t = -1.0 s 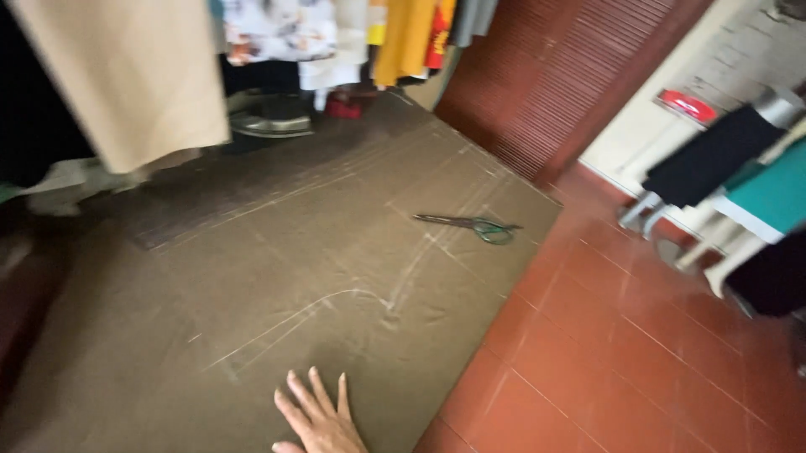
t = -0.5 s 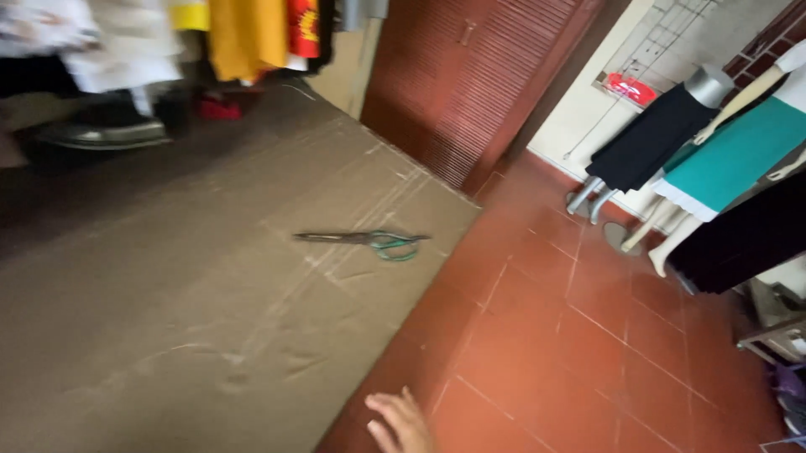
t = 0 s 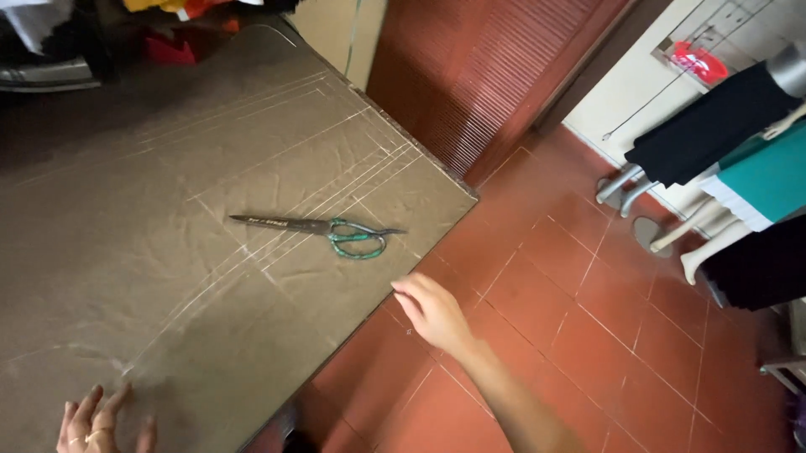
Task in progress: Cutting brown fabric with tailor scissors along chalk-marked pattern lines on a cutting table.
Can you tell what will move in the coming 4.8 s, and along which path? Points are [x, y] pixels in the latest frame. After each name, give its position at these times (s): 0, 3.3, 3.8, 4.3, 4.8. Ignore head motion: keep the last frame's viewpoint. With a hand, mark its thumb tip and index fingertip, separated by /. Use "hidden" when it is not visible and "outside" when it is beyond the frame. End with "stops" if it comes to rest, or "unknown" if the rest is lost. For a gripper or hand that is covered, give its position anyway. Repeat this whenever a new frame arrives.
green-handled tailor scissors: [321, 228] hidden hidden [447, 106] [455, 103]
left hand: [159, 413]/[130, 382] [419, 174]/[400, 178] [420, 172]/[404, 174] [422, 171]/[403, 177] [425, 167]/[402, 176]

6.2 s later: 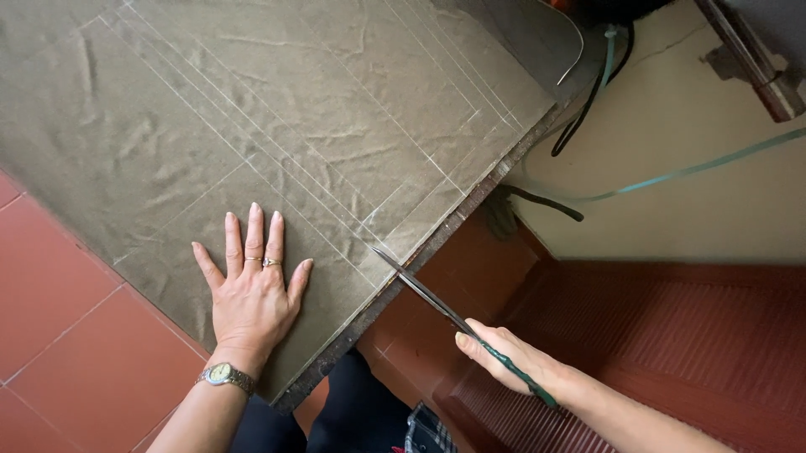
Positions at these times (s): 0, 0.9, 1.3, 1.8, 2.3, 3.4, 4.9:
green-handled tailor scissors: [463, 327] [466, 323] [469, 324] [467, 328] [445, 311] [414, 281] [387, 259]
right hand: [456, 336]/[482, 354] [453, 332]/[489, 346] [457, 332]/[490, 348] [456, 337]/[490, 352] [439, 320]/[460, 338] [411, 290]/[434, 313] [377, 268]/[408, 286]

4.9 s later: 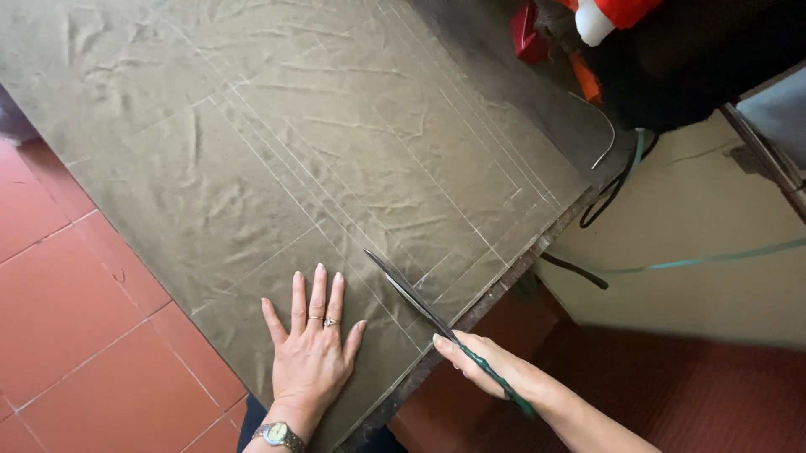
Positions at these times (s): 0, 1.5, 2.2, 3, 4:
green-handled tailor scissors: [446, 331] [408, 280] [387, 256] [353, 228] [343, 223]
left hand: [363, 324]/[340, 275] [288, 261]/[274, 201] [282, 255]/[266, 192] [271, 249]/[253, 185] [148, 109]/[155, 52]
right hand: [436, 340]/[465, 360] [397, 290]/[427, 306] [374, 262]/[403, 283] [340, 235]/[370, 260] [330, 234]/[363, 246]

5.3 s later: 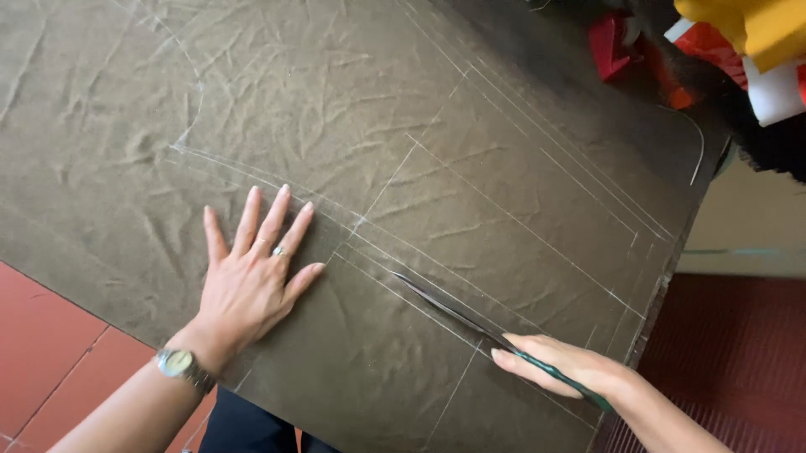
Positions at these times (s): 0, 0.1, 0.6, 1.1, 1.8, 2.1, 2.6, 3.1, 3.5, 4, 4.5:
green-handled tailor scissors: [496, 337] [485, 332] [472, 325] [448, 303] [445, 307] [441, 295] [434, 294] [444, 295] [445, 296] [446, 293] [418, 279]
left hand: [321, 268]/[311, 208] [319, 269]/[308, 208] [282, 278]/[265, 212] [279, 276]/[262, 210] [275, 278]/[256, 208] [278, 271]/[253, 203] [273, 269]/[247, 200] [279, 273]/[251, 204] [275, 274]/[253, 206] [211, 248]/[186, 179] [244, 253]/[235, 186]
right hand: [492, 354]/[531, 362] [478, 347]/[519, 354] [464, 340]/[509, 342] [440, 318]/[479, 326] [434, 321]/[476, 331] [436, 315]/[483, 328] [434, 317]/[478, 329] [439, 314]/[464, 324] [441, 311]/[482, 319] [443, 306]/[450, 313] [412, 294]/[440, 315]

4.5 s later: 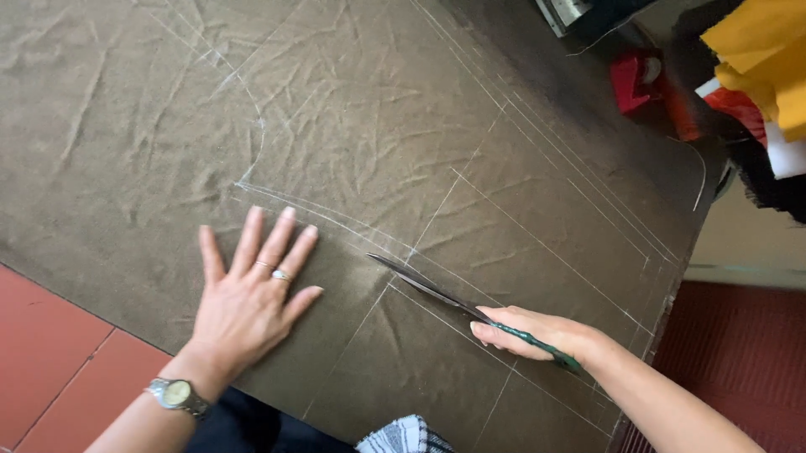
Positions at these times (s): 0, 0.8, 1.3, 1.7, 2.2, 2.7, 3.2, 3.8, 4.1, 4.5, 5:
green-handled tailor scissors: [476, 313] [469, 312] [471, 315] [475, 317] [463, 307] [460, 302] [463, 307] [466, 308] [445, 291] [437, 286] [435, 281]
left hand: [321, 293]/[314, 230] [271, 283]/[252, 218] [269, 282]/[250, 217] [348, 335]/[351, 272] [265, 282]/[240, 215] [256, 278]/[232, 214] [283, 270]/[267, 208] [330, 324]/[318, 259] [260, 295]/[225, 227] [250, 289]/[213, 223] [251, 290]/[212, 223]
right hand: [474, 329]/[497, 346] [466, 327]/[499, 337] [467, 330]/[496, 345] [474, 333]/[501, 351] [458, 322]/[495, 330] [457, 317]/[488, 329] [466, 323]/[470, 313] [463, 321]/[494, 341] [444, 304]/[474, 323] [432, 301]/[469, 303] [431, 295]/[467, 300]

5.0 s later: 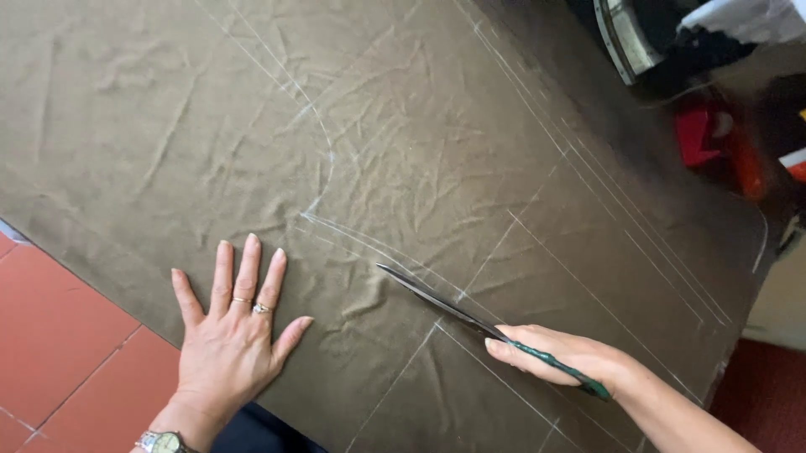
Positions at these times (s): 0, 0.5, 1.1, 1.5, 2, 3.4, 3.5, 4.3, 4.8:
green-handled tailor scissors: [491, 331] [463, 312] [440, 293] [443, 296] [413, 280] [501, 350] [545, 402] outside outside
left hand: [310, 323]/[281, 254] [307, 323]/[277, 253] [306, 321]/[274, 253] [305, 321]/[272, 252] [305, 320]/[273, 252] [306, 320]/[277, 252] [320, 322]/[301, 253] [409, 414]/[430, 354] [407, 416]/[434, 362]
right hand: [488, 346]/[524, 355] [457, 328]/[499, 330] [432, 309]/[475, 307] [438, 310]/[476, 309] [405, 296]/[444, 296] [499, 383]/[537, 395] [533, 437]/outside outside outside

